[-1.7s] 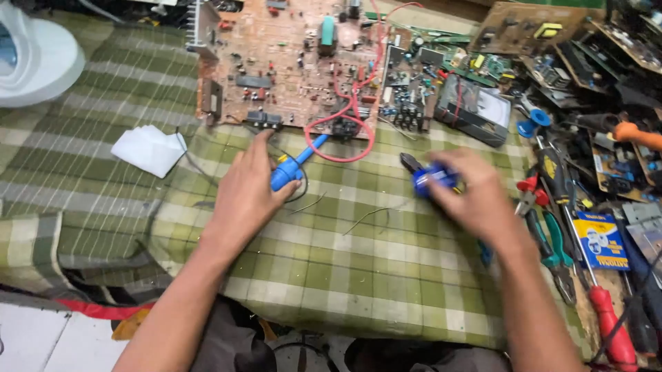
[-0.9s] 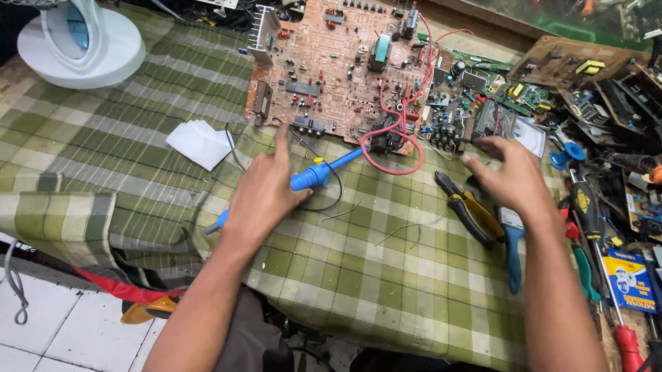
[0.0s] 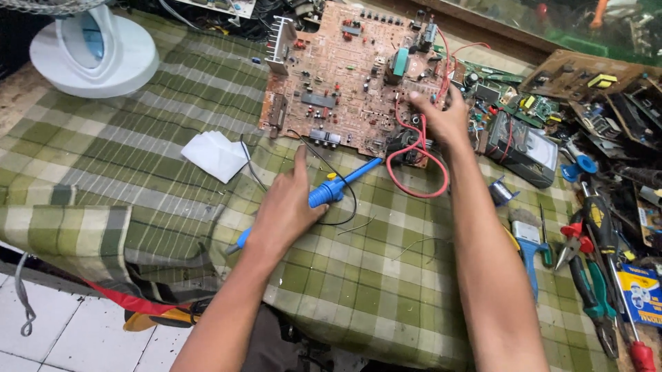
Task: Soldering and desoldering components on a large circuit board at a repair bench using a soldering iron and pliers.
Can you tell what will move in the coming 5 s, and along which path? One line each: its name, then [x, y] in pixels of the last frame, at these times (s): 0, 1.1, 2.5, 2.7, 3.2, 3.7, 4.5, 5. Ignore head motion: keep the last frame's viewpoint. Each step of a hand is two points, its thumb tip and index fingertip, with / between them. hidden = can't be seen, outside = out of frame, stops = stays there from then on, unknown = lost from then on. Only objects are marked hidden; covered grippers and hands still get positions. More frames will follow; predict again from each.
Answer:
large circuit board: [357, 81] [516, 57] [400, 223] [398, 230] [384, 250] [387, 245] [402, 175] [393, 173]
blue desoldering pump: [326, 192] [299, 170] [283, 151] stops
left hand: [327, 216]/[304, 150] [302, 183]/[271, 152] [256, 141]/[264, 114] [258, 151]/[269, 121] [241, 206]/[252, 160] [237, 223]/[214, 160] [306, 123]/[294, 108] [414, 219]/[421, 216]
right hand: [410, 96]/[445, 86] [557, 81]/outside [522, 290]/[534, 249] [540, 299]/[489, 308] [555, 288]/[537, 296] [537, 311]/[547, 270] [492, 224]/[486, 203] [513, 228]/[514, 213]

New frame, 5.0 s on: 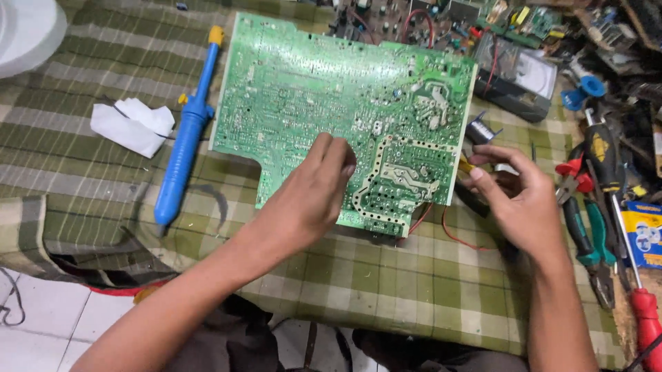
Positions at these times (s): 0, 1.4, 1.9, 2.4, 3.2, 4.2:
orange soldering iron: hidden hidden hidden [636, 189] [501, 271] [492, 272]
left hand: [343, 174]/[350, 169] [351, 203]/[350, 200] [349, 203]/[349, 197] [353, 205]/[352, 201] [353, 208]/[359, 191] [351, 205]/[354, 203]

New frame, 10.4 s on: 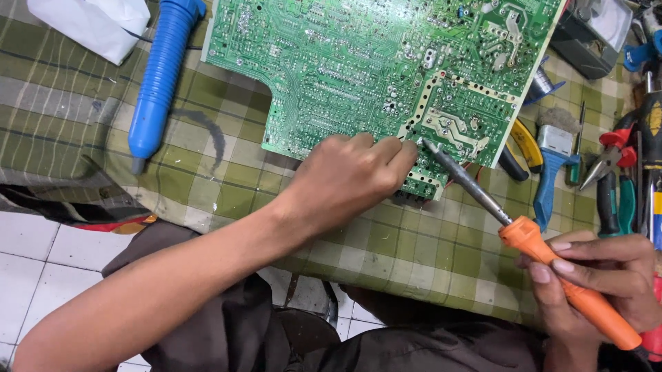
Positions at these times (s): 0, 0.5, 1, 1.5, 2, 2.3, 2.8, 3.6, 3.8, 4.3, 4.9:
orange soldering iron: [542, 254] [542, 257] [546, 257] [543, 254] [540, 254] [547, 254] [555, 253] [560, 254] [562, 254] [622, 245] outside
left hand: [388, 152]/[399, 146] [388, 150]/[396, 149] [389, 150]/[398, 149] [388, 151]/[398, 148] [385, 151]/[397, 146] [385, 149]/[397, 147] [385, 150]/[398, 147] [386, 150]/[399, 146] [386, 147]/[398, 144] [392, 133]/[409, 119] [436, 121]/[446, 125]
right hand: [544, 258]/[569, 269] [545, 264]/[571, 274] [549, 263]/[559, 280] [547, 261]/[542, 266] [543, 262]/[559, 272] [550, 263]/[552, 264] [562, 265]/[577, 274] [566, 265]/[575, 269] [567, 267]/[578, 270] [623, 261]/[637, 269] outside

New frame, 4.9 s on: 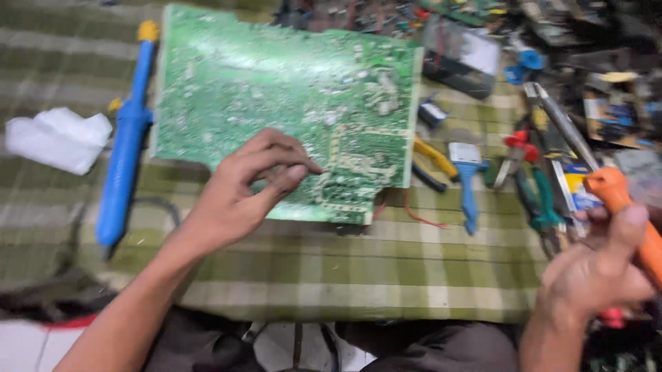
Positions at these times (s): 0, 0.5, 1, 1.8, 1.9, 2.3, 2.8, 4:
orange soldering iron: [617, 198] outside outside [643, 65] [643, 65] hidden hidden hidden
yellow and black cutting pliers: [431, 162] [431, 162] [431, 162] [431, 162] [425, 156] [427, 141] [450, 134] [372, 177]
left hand: [303, 173]/[319, 173] [314, 180]/[314, 167] [316, 180]/[315, 166] [301, 165]/[304, 160] [293, 160]/[296, 155] [274, 154]/[278, 146] [294, 169]/[300, 149] [297, 178]/[301, 168]
right hand: [637, 207]/[638, 204] outside outside [440, 139]/[443, 129] [418, 152]/[427, 142] [417, 143]/[433, 138] [425, 143]/[444, 144] [354, 200]/[383, 187]

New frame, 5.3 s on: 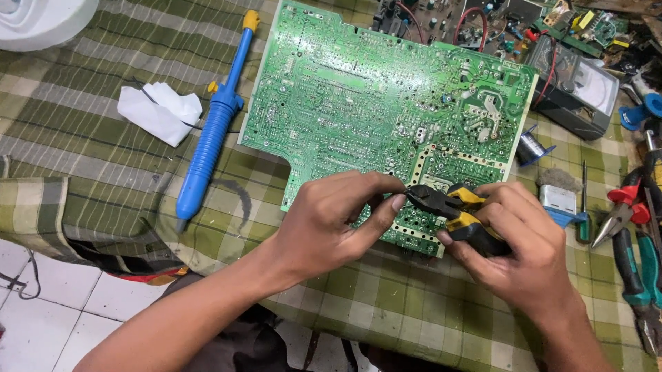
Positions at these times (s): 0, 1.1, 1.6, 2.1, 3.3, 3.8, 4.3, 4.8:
yellow and black cutting pliers: [456, 210] [455, 211] [454, 211] [453, 210] [457, 214] [469, 220] [474, 212] [481, 196]
left hand: [401, 206]/[402, 193] [397, 206]/[398, 194] [398, 205]/[399, 192] [396, 205]/[399, 192] [398, 208]/[402, 197] [405, 213]/[405, 207] [411, 212]/[408, 209] [406, 209]/[406, 202]
right hand: [441, 234]/[480, 228] [440, 237]/[475, 228] [440, 235]/[474, 227] [441, 235]/[475, 227] [456, 233]/[474, 189] [465, 237]/[478, 200] [489, 217]/[506, 184] [493, 216]/[516, 201]

